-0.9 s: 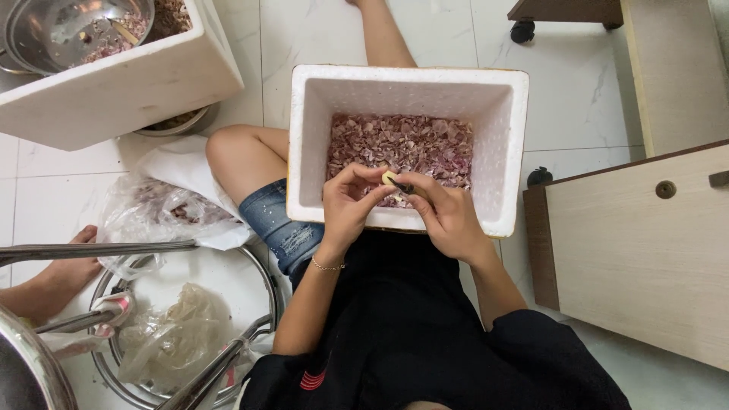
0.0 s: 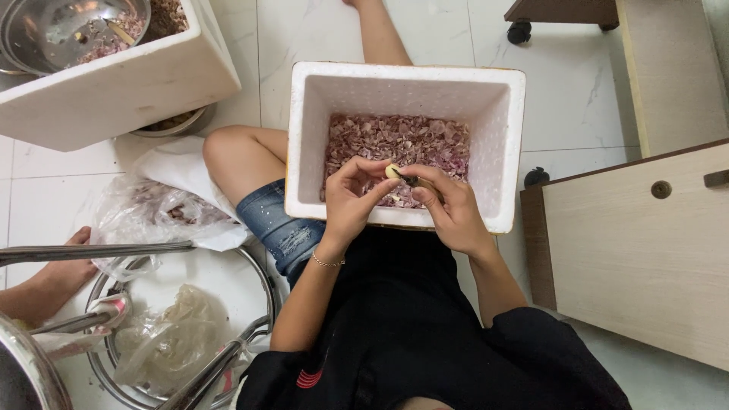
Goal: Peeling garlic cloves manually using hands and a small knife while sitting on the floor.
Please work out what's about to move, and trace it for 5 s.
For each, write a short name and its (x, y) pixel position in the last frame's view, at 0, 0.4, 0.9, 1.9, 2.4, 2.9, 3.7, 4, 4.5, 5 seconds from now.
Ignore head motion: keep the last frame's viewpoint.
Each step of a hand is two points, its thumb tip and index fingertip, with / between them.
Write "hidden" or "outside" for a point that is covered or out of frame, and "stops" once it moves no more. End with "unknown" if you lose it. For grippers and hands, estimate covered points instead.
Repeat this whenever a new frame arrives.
peeled garlic clove: (392, 171) (392, 163) (405, 164) (385, 168) (387, 178) (419, 179) (431, 167) (427, 167) stops
small wooden-handled knife: (413, 181) (452, 167) (466, 179) (483, 164) (482, 164) (471, 174) (448, 179) (444, 179) (440, 180) (438, 179)
white styrofoam box of garlic peels: (404, 146) (404, 146) (411, 139) (419, 133) (422, 132) (430, 132) (434, 136) stops
left hand: (403, 185)/(391, 163) (401, 174)/(389, 153) (403, 174)/(403, 158) (388, 177)/(395, 155) (391, 180)/(391, 164) (425, 190)/(424, 169) (428, 174)/(437, 159) (422, 174)/(432, 161) (423, 174)/(430, 162) (419, 175)/(426, 162)
right hand: (416, 186)/(401, 167) (434, 166)/(432, 140) (432, 173)/(439, 175) (462, 158)/(452, 151) (463, 161)/(456, 150) (475, 176)/(466, 149) (454, 180)/(442, 162) (448, 180)/(437, 158) (445, 180)/(437, 160) (445, 180)/(424, 166)

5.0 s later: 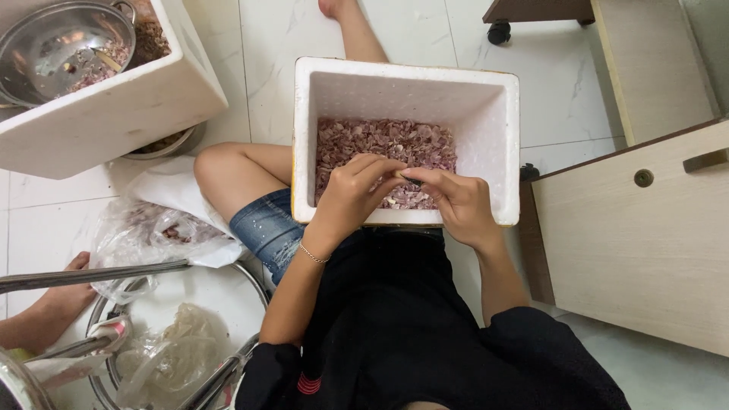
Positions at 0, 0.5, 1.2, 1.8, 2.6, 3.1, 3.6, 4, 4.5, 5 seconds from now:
peeled garlic clove: (401, 174) (401, 175) (392, 162) (399, 170) (403, 174) (403, 176) (398, 179) (403, 182) (397, 174) (397, 177)
small wooden-handled knife: (417, 182) (417, 180) (453, 170) (423, 184) (420, 184) stops
left hand: (398, 179)/(403, 167) (398, 183)/(400, 171) (391, 165)/(393, 145) (395, 175)/(404, 152) (394, 179)/(409, 163) (390, 182)/(409, 169) (395, 182)/(411, 158) (403, 189)/(408, 152) (396, 183)/(399, 142) (395, 180)/(402, 148)
right hand: (424, 183)/(403, 170) (427, 179)/(404, 168) (435, 171)/(429, 164) (434, 176)/(428, 169) (429, 178)/(424, 171) (426, 181)/(415, 174) (425, 178)/(402, 173) stops

